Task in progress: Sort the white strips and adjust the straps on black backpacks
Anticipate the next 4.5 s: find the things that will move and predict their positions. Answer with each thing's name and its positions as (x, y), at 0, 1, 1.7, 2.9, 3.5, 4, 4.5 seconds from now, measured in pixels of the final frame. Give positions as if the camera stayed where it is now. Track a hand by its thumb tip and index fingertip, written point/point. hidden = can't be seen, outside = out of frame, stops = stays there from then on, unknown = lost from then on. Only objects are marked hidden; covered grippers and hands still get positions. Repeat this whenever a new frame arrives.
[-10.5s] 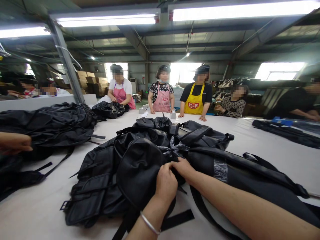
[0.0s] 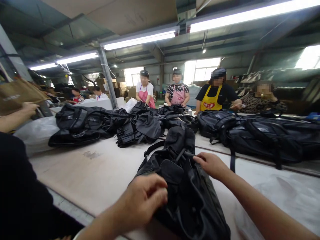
black backpack with drawstring and flap: (180, 183) (180, 197) (176, 188) (165, 190) (172, 191) (177, 179) (177, 177)
left hand: (162, 179)/(164, 177) (165, 197)/(162, 195) (157, 155)/(155, 156) (151, 168)/(152, 170) (148, 189)/(146, 177) (147, 200)/(145, 195) (161, 210)/(172, 204)
right hand: (195, 159)/(196, 162) (214, 192)/(203, 182) (213, 188)/(209, 177) (164, 160)/(159, 156) (170, 137)/(169, 141) (164, 211)/(165, 217) (166, 218)/(160, 213)

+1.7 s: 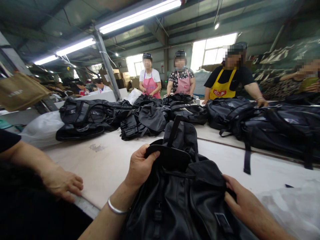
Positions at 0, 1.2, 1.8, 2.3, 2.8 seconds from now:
black backpack with drawstring and flap: (181, 190) (167, 202) (176, 199) (182, 182) (183, 180)
left hand: (158, 153)/(156, 154) (151, 171)/(152, 172) (148, 193)/(147, 178) (148, 202)/(146, 195) (163, 221)/(176, 214)
right hand: (225, 190)/(220, 175) (166, 167)/(159, 160) (173, 134)/(173, 138) (166, 228)/(167, 230) (169, 231)/(162, 222)

